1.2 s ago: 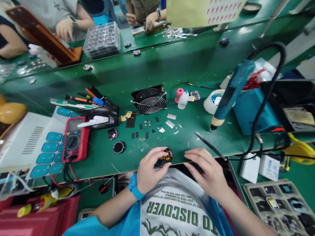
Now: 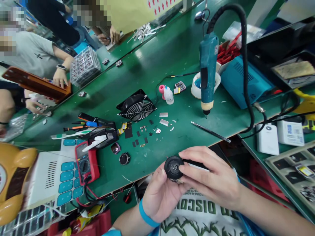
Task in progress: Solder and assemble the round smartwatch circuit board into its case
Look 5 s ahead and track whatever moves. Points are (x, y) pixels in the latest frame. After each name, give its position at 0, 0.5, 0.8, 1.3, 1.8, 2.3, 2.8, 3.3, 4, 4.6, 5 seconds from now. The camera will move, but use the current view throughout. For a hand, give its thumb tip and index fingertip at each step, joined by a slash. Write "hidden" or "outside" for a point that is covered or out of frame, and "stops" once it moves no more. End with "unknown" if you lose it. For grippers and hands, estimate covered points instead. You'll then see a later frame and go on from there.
round smartwatch case with circuit board: (174, 168) (172, 167) (173, 165) (170, 157) (166, 155) (165, 158) (162, 158) (162, 160) (162, 162) (164, 161) (164, 160)
left hand: (167, 169)/(173, 162) (165, 168)/(171, 162) (168, 167)/(173, 162) (172, 162)/(175, 152) (160, 154)/(158, 148) (162, 154)/(164, 147) (158, 155)/(161, 147) (161, 159)/(160, 147) (167, 162)/(164, 149) (166, 162)/(164, 148) (169, 162)/(165, 147)
right hand: (185, 175)/(181, 170) (182, 175)/(178, 167) (181, 173)/(176, 151) (175, 163)/(172, 157) (173, 161)/(171, 157) (171, 158)/(165, 152) (167, 153)/(168, 155) (168, 158)/(166, 159) (168, 167)/(164, 165) (171, 169)/(166, 167) (172, 167)/(169, 164)

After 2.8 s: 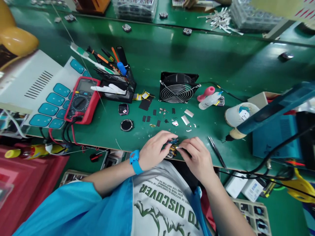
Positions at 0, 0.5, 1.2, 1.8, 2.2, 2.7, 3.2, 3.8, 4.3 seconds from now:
round smartwatch case with circuit board: (173, 148) (171, 150) (169, 151) (171, 152) (171, 151) (172, 151) (173, 151) (174, 152) (186, 159)
left hand: (168, 143)/(178, 138) (165, 148)/(173, 138) (169, 154)/(177, 142) (167, 153)/(177, 141) (171, 155)/(178, 140) (168, 148)/(176, 144) (169, 149)/(176, 144) (168, 153)/(184, 146) (180, 162)/(196, 152)
right hand: (178, 147)/(178, 149) (176, 151)/(174, 151) (171, 159)/(169, 155) (171, 162)/(168, 158) (174, 161)/(171, 157) (178, 160)/(172, 155) (178, 158)/(172, 154) (183, 160)/(176, 156) (187, 162)/(188, 153)

